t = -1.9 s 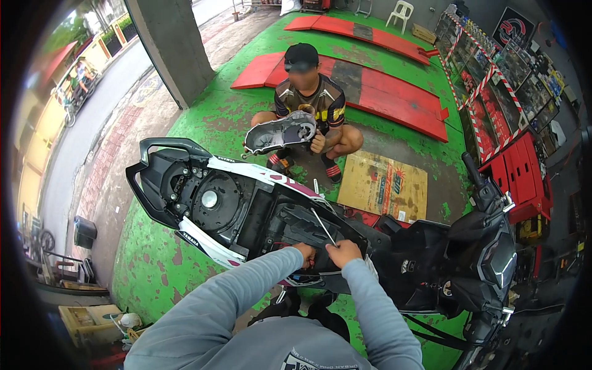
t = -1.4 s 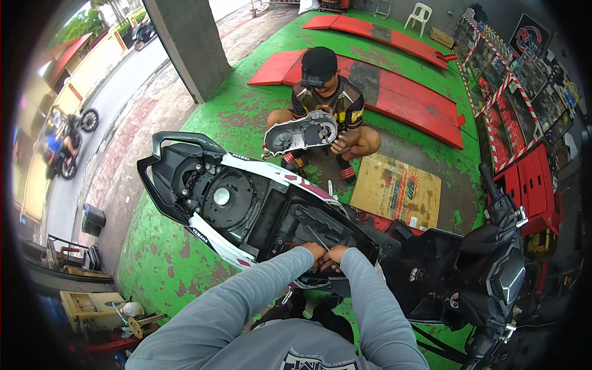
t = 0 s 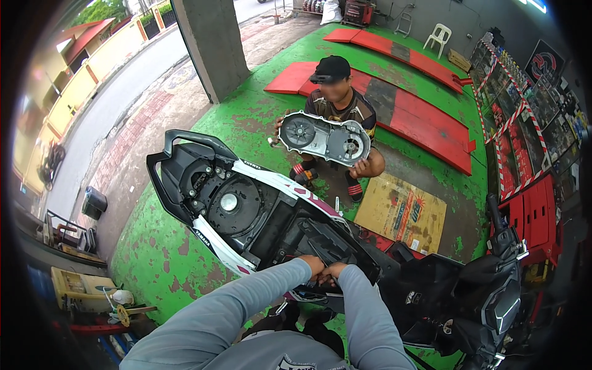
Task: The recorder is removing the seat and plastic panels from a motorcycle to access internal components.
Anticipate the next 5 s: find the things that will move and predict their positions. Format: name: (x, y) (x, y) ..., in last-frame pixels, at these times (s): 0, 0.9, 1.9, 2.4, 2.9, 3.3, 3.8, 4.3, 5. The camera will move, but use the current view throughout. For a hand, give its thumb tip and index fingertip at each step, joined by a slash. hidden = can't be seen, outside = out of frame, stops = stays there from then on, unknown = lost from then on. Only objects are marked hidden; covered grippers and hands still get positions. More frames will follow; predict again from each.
long screwdriver with black handle: (320, 259) (325, 260) (321, 276) (396, 308) (372, 282) (376, 280) (395, 271) (360, 254) (323, 261)
left hand: (315, 277)/(316, 273) (322, 283)/(318, 279) (320, 286)/(320, 265) (303, 283)/(310, 266) (214, 243)/(211, 227) (202, 249)/(194, 234) (293, 270)/(294, 261) (318, 281)/(316, 278) (308, 291)/(309, 282)
right hand: (320, 276)/(318, 280) (324, 272)/(328, 278) (324, 296)/(328, 286) (378, 309)/(378, 309) (366, 287)/(369, 287) (369, 287)/(372, 286) (382, 274)/(384, 274) (348, 276)/(349, 272) (329, 277)/(331, 275)

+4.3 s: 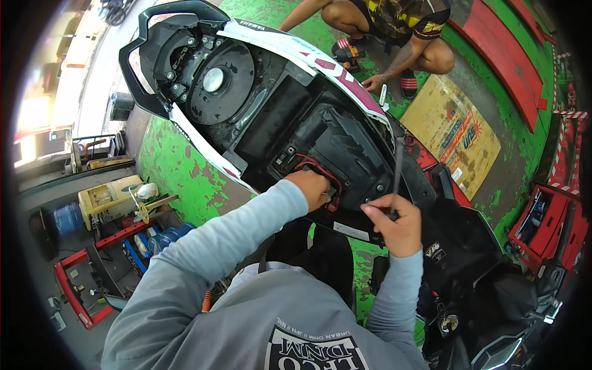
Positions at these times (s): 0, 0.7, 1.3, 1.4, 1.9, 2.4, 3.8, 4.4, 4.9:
long screwdriver with black handle: (397, 183) (345, 172) (361, 173) (352, 177) (317, 183) (326, 179) (363, 204) (352, 230) (347, 251)
left hand: (330, 200)/(330, 193) (320, 203)/(324, 191) (337, 205)/(339, 200) (327, 206)/(334, 200) (316, 208)/(318, 201) (321, 209)/(324, 202) (322, 170)/(331, 165) (304, 195)/(313, 194) (306, 213)/(315, 209)
right hand: (370, 211)/(374, 206) (346, 198)/(350, 194) (355, 196)/(358, 193) (352, 200)/(353, 195) (321, 207)/(323, 202) (325, 204)/(324, 200) (377, 226)/(375, 207) (361, 258)/(366, 233) (356, 282)/(361, 261)

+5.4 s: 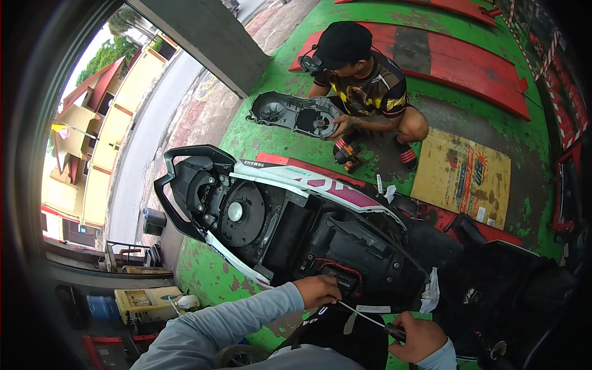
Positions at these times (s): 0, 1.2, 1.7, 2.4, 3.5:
long screwdriver with black handle: (375, 322) (372, 321) (370, 305) (361, 316) (342, 305)
left hand: (335, 302)/(339, 299) (340, 292)/(344, 289) (351, 288)/(356, 284) (349, 293)/(354, 290) (350, 293)/(358, 290)
right hand: (394, 345)/(401, 326) (377, 338)/(386, 320) (374, 322)/(383, 312) (364, 329)/(373, 318) (346, 313)/(347, 301)

